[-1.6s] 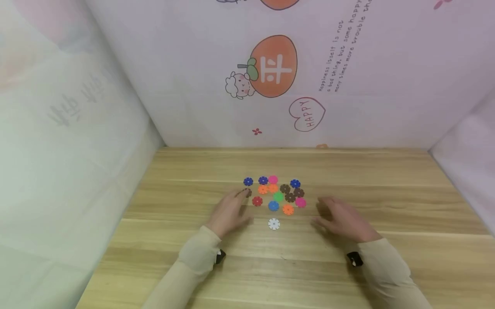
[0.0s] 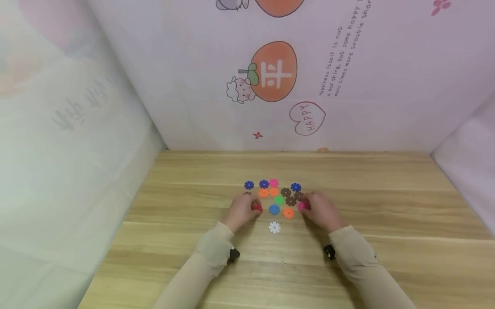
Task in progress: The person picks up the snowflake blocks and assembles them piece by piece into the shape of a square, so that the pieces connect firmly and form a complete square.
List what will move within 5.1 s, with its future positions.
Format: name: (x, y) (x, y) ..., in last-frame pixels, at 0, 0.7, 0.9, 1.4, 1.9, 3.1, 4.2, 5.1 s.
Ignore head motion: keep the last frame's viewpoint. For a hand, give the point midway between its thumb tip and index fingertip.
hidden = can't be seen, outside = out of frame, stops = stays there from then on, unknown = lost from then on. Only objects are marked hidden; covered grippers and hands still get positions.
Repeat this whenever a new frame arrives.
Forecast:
red snowflake block: (258, 208) (265, 212) (267, 214) (269, 215) (265, 217) (259, 213) (261, 215) (268, 227)
pink snowflake block: (302, 207) (290, 210) (284, 210) (279, 212) (275, 215) (266, 211) (271, 215) (274, 223)
white snowflake block: (275, 227) (275, 227) (275, 227) (275, 227) (275, 227) (279, 225) (281, 214) (281, 219)
left hand: (265, 211) (273, 211) (274, 212) (275, 214) (273, 215) (265, 211) (269, 213) (273, 226)
right hand: (305, 208) (292, 213) (286, 213) (283, 215) (278, 216) (280, 226) (288, 211) (286, 216)

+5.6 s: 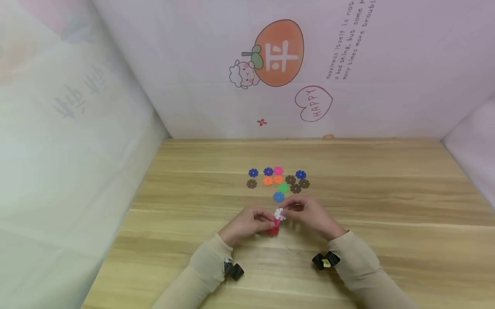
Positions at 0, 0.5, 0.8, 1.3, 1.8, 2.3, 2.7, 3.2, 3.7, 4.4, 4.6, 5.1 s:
red snowflake block: (273, 230) (270, 232) (270, 233) (273, 234) (274, 234) (273, 236) (274, 237) (273, 240) (272, 242) (272, 242) (272, 242) (269, 239)
pink snowflake block: (277, 222) (273, 225) (272, 225) (274, 225) (275, 226) (275, 228) (275, 229) (275, 231) (274, 232) (274, 232) (274, 233) (270, 231)
white snowflake block: (279, 214) (274, 217) (275, 216) (275, 216) (276, 217) (275, 218) (277, 219) (278, 222) (277, 223) (277, 223) (277, 224) (273, 224)
orange snowflake block: (291, 199) (291, 199) (291, 199) (292, 201) (287, 209) (283, 206) (281, 208) (280, 211) (278, 213) stops
left hand: (280, 225) (280, 216) (278, 216) (279, 216) (279, 217) (280, 218) (281, 217) (282, 219) (281, 220) (282, 220) (283, 215) (282, 215)
right hand: (286, 212) (280, 215) (298, 202) (298, 202) (293, 208) (288, 206) (287, 208) (285, 210) (283, 212) (281, 212) (280, 212) (288, 205)

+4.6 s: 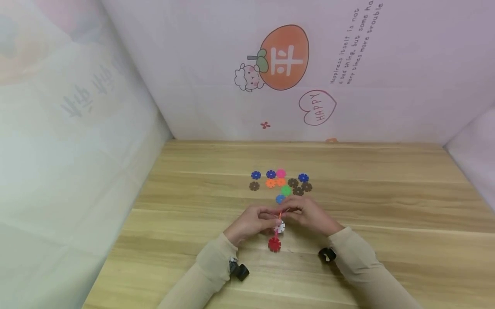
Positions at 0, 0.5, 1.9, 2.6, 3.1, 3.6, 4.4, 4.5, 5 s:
light blue snowflake block: (281, 199) (281, 199) (284, 203) (280, 206) (281, 207) (278, 210) stops
right hand: (283, 214) (291, 208) (288, 202) (284, 206) (284, 206) (283, 209) (288, 206) (296, 202) (315, 187)

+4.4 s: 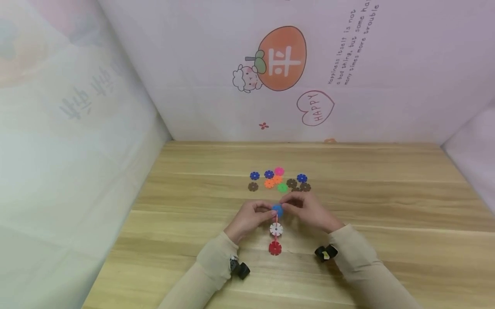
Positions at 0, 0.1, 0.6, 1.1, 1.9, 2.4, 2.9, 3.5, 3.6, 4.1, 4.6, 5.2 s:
red snowflake block: (275, 248) (272, 249) (268, 249) (271, 250) (273, 254) (273, 255) (273, 258) stops
pink snowflake block: (275, 239) (273, 240) (270, 240) (271, 241) (274, 243) (274, 244) (273, 248) stops
white snowflake block: (276, 229) (274, 230) (271, 229) (272, 231) (274, 233) (274, 234) (274, 238) stops
orange snowflake block: (276, 220) (275, 221) (273, 220) (273, 221) (274, 223) (275, 224) (274, 228) (277, 229) (278, 230) (275, 229) stops
light blue snowflake block: (277, 210) (276, 211) (274, 211) (274, 213) (276, 213) (276, 215) (276, 218) (279, 220) (279, 220) (277, 219) stops
brown snowflake block: (306, 187) (306, 187) (306, 187) (308, 189) (287, 211) (284, 216) (285, 219) (288, 220) (288, 221) (285, 219) stops
brown snowflake block: (296, 190) (296, 190) (296, 190) (296, 190) (296, 190) (296, 190) (296, 190) (296, 190) (296, 190) (296, 190) (296, 190) (297, 204)
right hand: (287, 206) (295, 202) (314, 187) (310, 192) (294, 214) (291, 219) (289, 223) (289, 223) (289, 223) (290, 219) (306, 193) (302, 206)

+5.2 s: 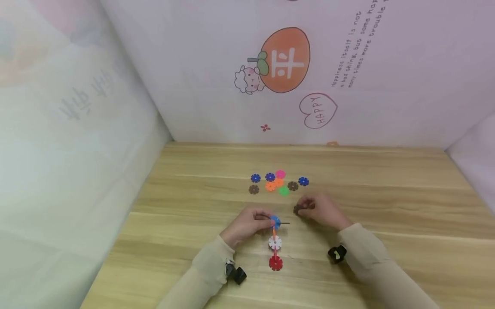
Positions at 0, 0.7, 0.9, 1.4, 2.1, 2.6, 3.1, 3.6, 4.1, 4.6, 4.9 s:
red snowflake block: (275, 264) (275, 262) (275, 265) (275, 266) (291, 274) (298, 265) (304, 247) (305, 246) (309, 248) stops
pink snowflake block: (275, 254) (275, 253) (275, 256) (275, 256) (286, 264) (290, 258) (295, 245) (296, 244) (300, 247) stops
white snowflake block: (275, 244) (275, 243) (275, 245) (275, 245) (281, 254) (282, 251) (286, 242) (287, 242) (291, 245) stops
orange snowflake block: (274, 233) (275, 233) (275, 235) (274, 235) (276, 245) (274, 245) (277, 241) (278, 239) (282, 243) stops
light blue snowflake block: (275, 222) (276, 223) (276, 224) (276, 225) (271, 235) (266, 238) (267, 238) (268, 236) (272, 241) stops
brown snowflake block: (299, 209) (296, 224) (294, 226) (292, 227) (285, 225) (276, 224) (270, 220) (272, 219) (275, 223) stops
dark blue snowflake block: (303, 181) (303, 181) (303, 181) (303, 181) (303, 181) (303, 181) (303, 181) (306, 184) (283, 206) (277, 212) (276, 215)
right hand: (303, 210) (302, 222) (301, 224) (298, 225) (293, 223) (299, 202) (312, 179) (308, 184) (288, 204) (281, 211) (281, 213)

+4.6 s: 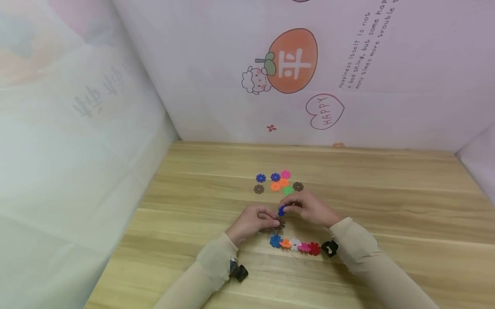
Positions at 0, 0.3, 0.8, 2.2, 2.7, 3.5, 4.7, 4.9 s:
light blue snowflake block: (276, 241) (276, 242) (276, 244) (274, 249) (277, 250) stops
brown snowflake block: (298, 186) (298, 186) (298, 186) (298, 186) (298, 186) (297, 186) (283, 209) (282, 210)
right hand: (286, 211) (285, 212) (284, 216) (305, 199) (303, 199) (300, 188) (287, 209) (285, 210)

